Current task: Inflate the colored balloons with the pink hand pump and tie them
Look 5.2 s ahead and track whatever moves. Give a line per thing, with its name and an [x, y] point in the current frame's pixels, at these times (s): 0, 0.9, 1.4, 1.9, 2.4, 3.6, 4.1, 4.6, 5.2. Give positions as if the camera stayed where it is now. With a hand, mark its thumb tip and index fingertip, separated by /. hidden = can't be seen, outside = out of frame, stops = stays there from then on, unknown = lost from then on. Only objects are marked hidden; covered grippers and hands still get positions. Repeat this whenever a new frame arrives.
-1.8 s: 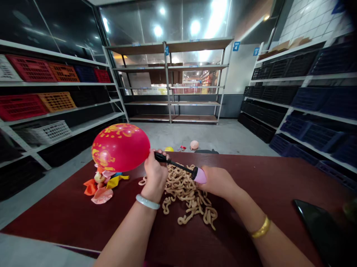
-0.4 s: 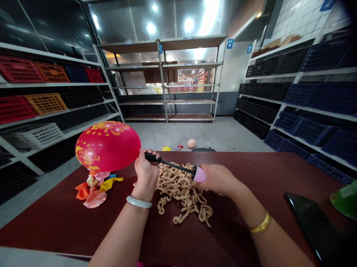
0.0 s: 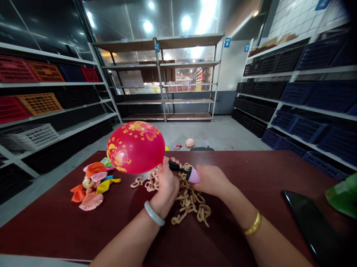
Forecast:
red balloon with gold print: [136, 148] [97, 154] [133, 149] [98, 150] [127, 146] [126, 142] [130, 142] [97, 158] [135, 147]
left hand: [170, 156]/[168, 160] [140, 150]/[142, 154] [169, 156]/[170, 160] [138, 148]/[141, 152] [163, 154]/[163, 158] [162, 152]/[163, 156] [164, 152]/[164, 157] [143, 150]/[146, 154] [168, 155]/[170, 158]
right hand: [195, 184]/[195, 174] [195, 175]/[198, 168] [193, 176]/[195, 169] [194, 174]/[198, 167] [194, 177]/[197, 170] [195, 178]/[198, 171] [190, 177]/[195, 171] [195, 178]/[201, 171] [189, 178]/[186, 162]

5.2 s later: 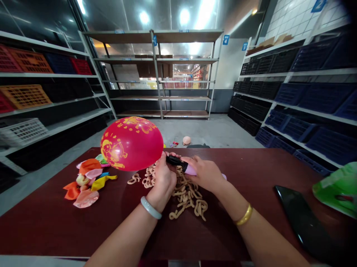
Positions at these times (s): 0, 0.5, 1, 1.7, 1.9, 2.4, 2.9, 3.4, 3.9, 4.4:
red balloon with gold print: [132, 144] [121, 140] [149, 138] [163, 138] [157, 134] [157, 138] [177, 120] [107, 134] [130, 127] [150, 125]
pink hand pump: [193, 169] [209, 160] [233, 173] stops
left hand: [165, 152]/[167, 155] [154, 148]/[154, 149] [171, 151]/[175, 145] [183, 156]/[188, 152] [183, 156]/[188, 152] [189, 158]/[189, 152] [173, 153]/[172, 149] [141, 144]/[142, 145] [144, 145]/[145, 148] [151, 145]/[152, 148]
right hand: [186, 175]/[184, 159] [206, 165]/[203, 154] [203, 156]/[204, 152] [194, 161]/[190, 161] [194, 159]/[190, 158] [188, 159]/[189, 158] [173, 155]/[172, 153] [172, 160]/[178, 162] [172, 136]/[174, 140] [170, 140]/[174, 143]

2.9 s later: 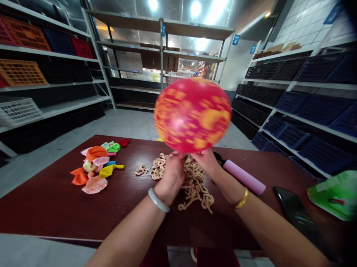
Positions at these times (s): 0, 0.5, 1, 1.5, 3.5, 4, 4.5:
red balloon with gold print: [193, 116] [121, 122] [144, 117] [165, 117] [155, 115] [176, 118] [191, 125]
beige balloon tie: hidden hidden [180, 140] [181, 143] [171, 145] [173, 146] [183, 150]
left hand: [188, 148]/[186, 143] [154, 136]/[154, 137] [157, 137]/[157, 140] [164, 137]/[164, 140] [175, 143]/[173, 145] [177, 146]/[175, 145] [183, 146]/[185, 149]
right hand: [186, 149]/[184, 148] [181, 154]/[186, 157] [188, 130]/[188, 135] [183, 135]/[187, 137] [178, 147]/[177, 152] [176, 145]/[173, 148] [186, 153]/[185, 154]

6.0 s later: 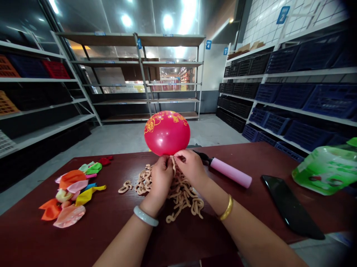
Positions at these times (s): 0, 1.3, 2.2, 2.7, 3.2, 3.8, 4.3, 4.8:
beige balloon tie: [173, 162] [171, 162] [174, 163] [173, 162] [173, 161] [176, 159] [185, 157] [178, 159]
left hand: [171, 159]/[173, 160] [173, 158]/[174, 160] [173, 158]/[174, 161] [171, 159]/[173, 160] [171, 157]/[172, 159] [174, 159]/[176, 161] [183, 160]/[183, 165] [176, 159]/[176, 161]
right hand: [176, 157]/[175, 159] [175, 156]/[175, 158] [174, 156]/[175, 158] [175, 158]/[173, 158] [177, 154]/[177, 157] [179, 152]/[179, 154] [190, 145]/[190, 150] [175, 156]/[178, 161]

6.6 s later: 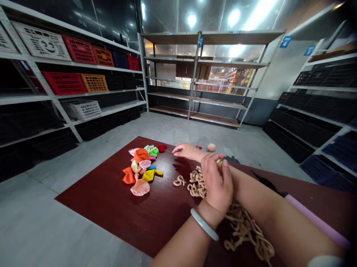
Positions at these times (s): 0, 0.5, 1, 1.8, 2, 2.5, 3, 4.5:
pink hand pump: [304, 211] [304, 211] [303, 213] [301, 214] [286, 202] [244, 183] [242, 188] [251, 188]
plain red balloon: [161, 148] [180, 149] [208, 150] [228, 166] [213, 156] [203, 156] [204, 158] [218, 154]
left hand: [223, 163]/[223, 158] [203, 155]/[202, 148] unknown

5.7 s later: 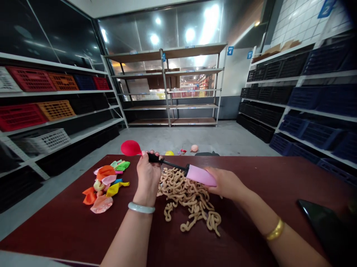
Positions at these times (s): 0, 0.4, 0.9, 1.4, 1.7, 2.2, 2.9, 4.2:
pink hand pump: [199, 175] [198, 177] [194, 178] [201, 182] [199, 180] [200, 174] [198, 176] [200, 180]
plain red balloon: [131, 148] [143, 149] [151, 152] [132, 156] [154, 155] [125, 150] [146, 150] [150, 155]
left hand: [146, 150]/[148, 153] [160, 151]/[163, 154] [167, 153]/[167, 157] [150, 153]/[150, 155] [171, 155]/[171, 159] [151, 149]/[149, 153] [172, 154]/[171, 158] [177, 156]/[175, 160]
right hand: [206, 187]/[202, 171] [201, 190]/[200, 173] [198, 193]/[195, 175] [209, 195]/[205, 187] [202, 192]/[199, 180] [206, 189]/[200, 171] [200, 189]/[197, 170] [201, 188]/[201, 174]

